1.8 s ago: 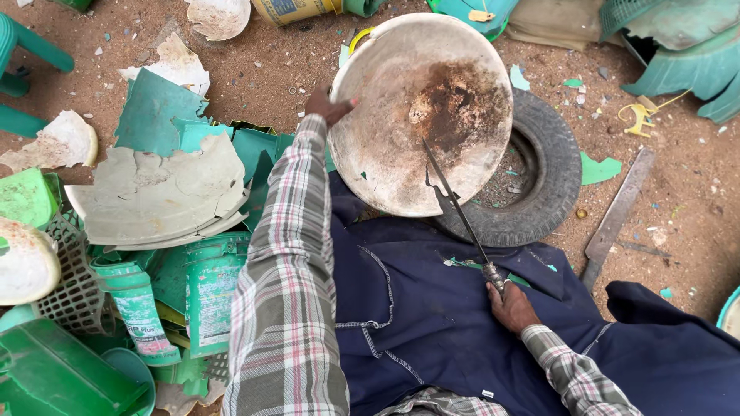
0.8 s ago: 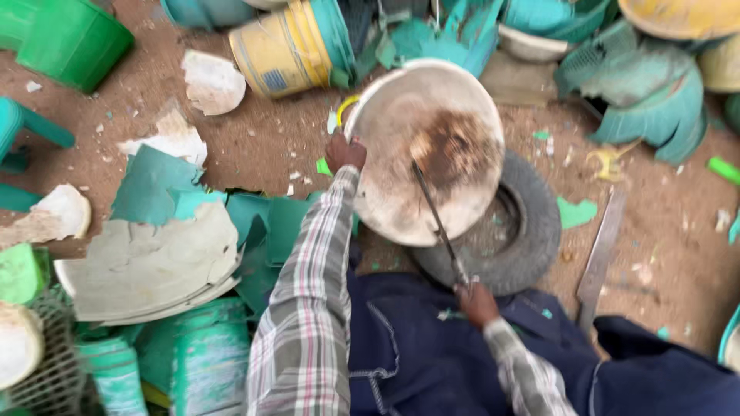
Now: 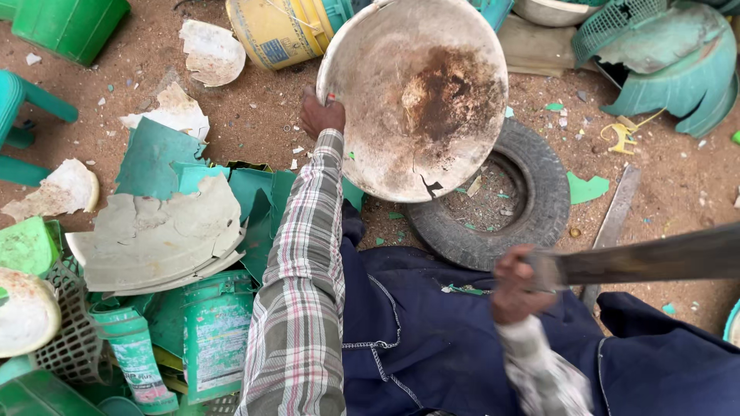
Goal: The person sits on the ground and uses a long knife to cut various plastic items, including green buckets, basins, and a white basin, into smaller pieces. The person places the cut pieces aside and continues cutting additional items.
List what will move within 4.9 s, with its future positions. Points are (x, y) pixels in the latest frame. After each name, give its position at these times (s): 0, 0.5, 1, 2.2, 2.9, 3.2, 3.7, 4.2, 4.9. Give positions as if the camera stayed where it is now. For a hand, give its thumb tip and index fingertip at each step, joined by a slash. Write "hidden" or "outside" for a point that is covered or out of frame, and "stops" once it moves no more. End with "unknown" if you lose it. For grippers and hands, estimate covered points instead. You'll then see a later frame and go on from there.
long knife with wrapped handle: (636, 261) (465, 203) (503, 182) (658, 313) (660, 310) (459, 255) (465, 259) (619, 270) (457, 246)
stained white plastic basin: (412, 99) (400, 91) (439, 118) (426, 109) (434, 109) (436, 120) (392, 142) (411, 133) (448, 159)
left hand: (331, 101)/(318, 92) (326, 100)/(310, 92) (446, 215)/(435, 214) (361, 130)/(348, 126) (364, 132)/(351, 125) (364, 147)/(350, 138) (339, 188)/(317, 177) (322, 172)/(298, 167) (410, 209)/(395, 215)
right hand: (502, 266)/(497, 254) (484, 295)/(492, 309) (504, 286)/(506, 305) (549, 282)/(532, 274) (598, 302)/(558, 282) (472, 312)/(476, 336) (482, 309)/(480, 333) (511, 308)/(496, 292) (477, 297)/(491, 313)

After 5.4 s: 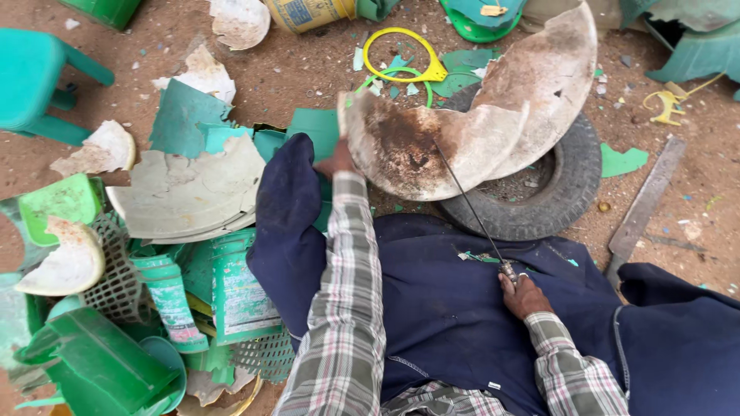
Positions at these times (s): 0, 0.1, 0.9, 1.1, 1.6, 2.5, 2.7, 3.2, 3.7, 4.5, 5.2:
long knife with wrapped handle: (475, 216) (474, 212) (485, 166) (481, 153) (619, 66) (468, 202) (478, 220) (665, 172) (477, 185) (727, 146) (687, 142)
stained white plastic basin: (468, 127) (466, 126) (436, 54) (443, 73) (445, 74) (453, 97) (452, 97) (452, 92) (396, 124) (560, 168) (541, 164)
left hand: (339, 128)/(314, 152) (335, 112)/(327, 128) (376, 114)/(358, 92) (391, 135)/(377, 110) (408, 153)/(386, 119) (426, 175)/(406, 143) (426, 179)/(404, 144) (426, 179)/(401, 143) (389, 149)/(373, 138) (510, 161)/(495, 128) (516, 156)/(506, 141)
right hand: (496, 270)/(515, 284) (495, 269)/(514, 284) (497, 249)/(499, 269) (493, 242)/(495, 258) (539, 148)/(517, 143) (475, 243)/(474, 267) (488, 281)/(488, 304) (544, 173)/(539, 164) (482, 237)/(486, 259) (675, 218)/(645, 234) (650, 203)/(635, 232)

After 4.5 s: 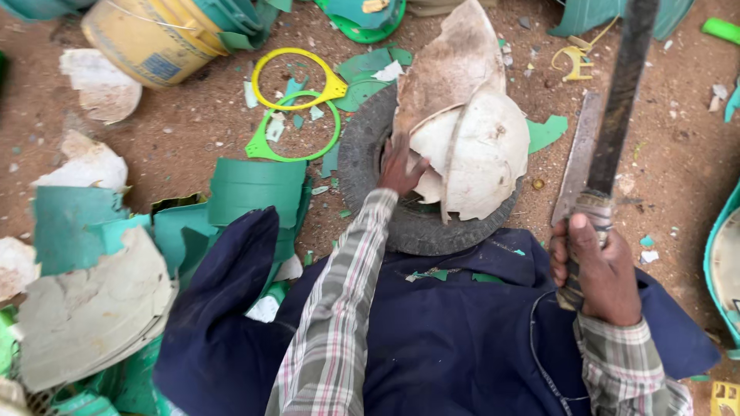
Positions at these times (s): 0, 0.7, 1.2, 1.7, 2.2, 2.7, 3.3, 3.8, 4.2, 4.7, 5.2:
long knife with wrapped handle: (613, 127) (573, 130) (570, 119) (567, 108) (579, 117) (413, 142) (389, 171) (375, 188) (386, 132) (419, 223) (570, 206)
stained white plastic basin: (480, 153) (455, 159) (50, 268) (69, 292) stops
white plastic basin half: (449, 69) (449, 69) (449, 69) (444, 94) (426, 85) (331, 98) (356, 84) (365, 91) (327, 38) (297, 118) (364, 98)
left hand: (428, 160)/(405, 127) (427, 160)/(417, 140) (170, 209)/(170, 215) (442, 175)/(439, 179) (382, 144)/(370, 148) (293, 182)/(276, 169) (303, 175)/(286, 159) (309, 183)/(292, 160) (291, 150)/(262, 126) (259, 182)/(259, 184) (296, 155)/(290, 156)
right hand: (579, 218)/(558, 234) (553, 205)/(549, 233) (509, 199)/(516, 220) (546, 208)/(539, 227) (555, 210)/(543, 229) (449, 241)/(448, 260) (388, 199)/(398, 197) (398, 236)/(404, 260) (394, 183)/(408, 185) (436, 259)/(453, 273) (510, 261)/(487, 217)

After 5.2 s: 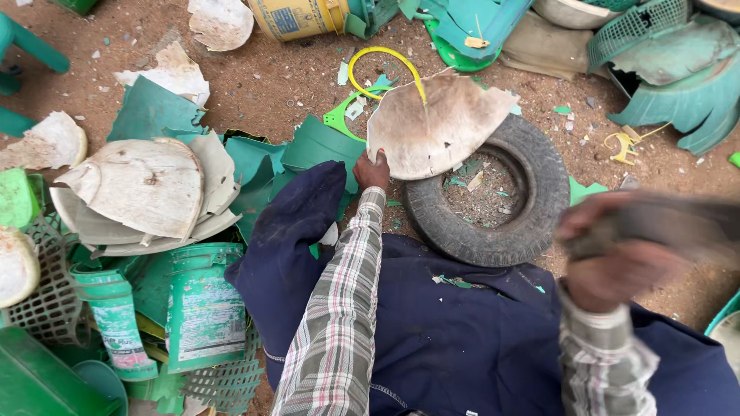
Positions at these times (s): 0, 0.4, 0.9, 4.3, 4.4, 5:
long knife with wrapped handle: (671, 225) (478, 218) (640, 304) (513, 219) (513, 217) (459, 178)
white plastic basin half: (437, 125) (426, 133) (417, 130) hidden hidden hidden
teal plastic bucket: (358, 14) (358, 14) (358, 14) (355, 75) (371, 100) (393, 174)
yellow plastic bucket: (297, 16) (297, 16) (297, 16) (313, 23) (322, 47) (308, 140)
left hand: (382, 145)/(373, 144) (379, 152)/(361, 150) (363, 164)/(350, 165) (314, 96)/(326, 95) (330, 120)/(352, 116) (348, 209)/(357, 204)
right hand: (605, 258)/(583, 225) (478, 268)/(483, 297) (524, 294)/(511, 287) (558, 282)/(583, 289) (555, 281)/(581, 289) (383, 167)/(366, 136)

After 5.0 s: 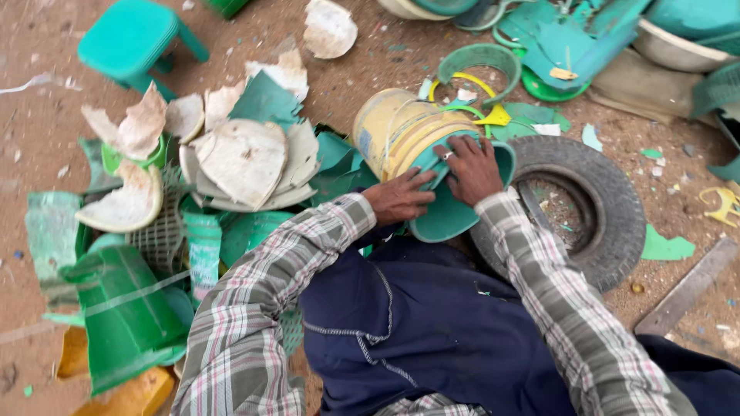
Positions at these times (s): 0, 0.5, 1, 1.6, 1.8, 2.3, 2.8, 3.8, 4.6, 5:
long knife with wrapped handle: (534, 210) (534, 210) (534, 210) (549, 236) (553, 243) (562, 259) (556, 249) (628, 175) (545, 204) (543, 191)
teal plastic bucket: (460, 187) (452, 181) (460, 182) (565, 270) (572, 242) (514, 145) (514, 94) (534, 90) (554, 95) (518, 88)
yellow plastic bucket: (399, 133) (395, 122) (399, 127) (439, 114) (441, 45) stops
left hand: (413, 210)/(421, 208) (448, 129)/(439, 118) (442, 118)/(427, 122) (436, 88)/(434, 66) (519, 195)/(513, 148) (454, 144)/(452, 137) (470, 101)/(454, 101) (502, 125)/(507, 116) (538, 152)/(527, 128) (540, 123)/(520, 115)
right hand: (453, 178)/(442, 147) (436, 183)/(418, 166) (444, 183)/(436, 174) (604, 239)/(609, 217) (563, 179)/(563, 144) (591, 277)/(625, 287) (551, 300)/(557, 309) (591, 262)/(603, 264) (535, 255)/(551, 266) (535, 231)/(545, 234)

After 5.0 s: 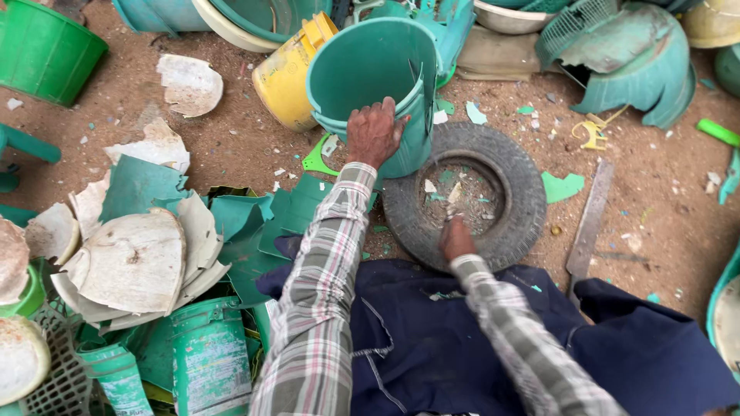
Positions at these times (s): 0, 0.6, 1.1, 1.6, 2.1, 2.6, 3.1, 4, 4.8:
long knife with wrapped handle: (439, 173) (434, 130) (477, 116) (444, 176) (458, 203) (501, 200) (513, 178) (449, 185) (488, 108)
teal plastic bucket: (376, 92) (349, 99) (338, 100) (342, 106) (305, 137) (427, 104) (412, 88) (388, 82) (355, 93)
left hand: (408, 118)/(388, 116) (381, 101)/(361, 101) (360, 92)/(341, 91) (358, 91)/(338, 87) (326, 110)/(304, 109) (364, 133)/(371, 92) (397, 136)/(395, 130) (397, 125)/(391, 115) (362, 104)/(349, 99)
right hand: (443, 215)/(452, 215) (463, 209)/(475, 207) (472, 206)/(479, 203) (467, 221)/(481, 220) (488, 265)/(505, 273) (501, 260)/(505, 276) (499, 270)/(503, 282) (464, 235)/(479, 245) (466, 196)/(470, 195)

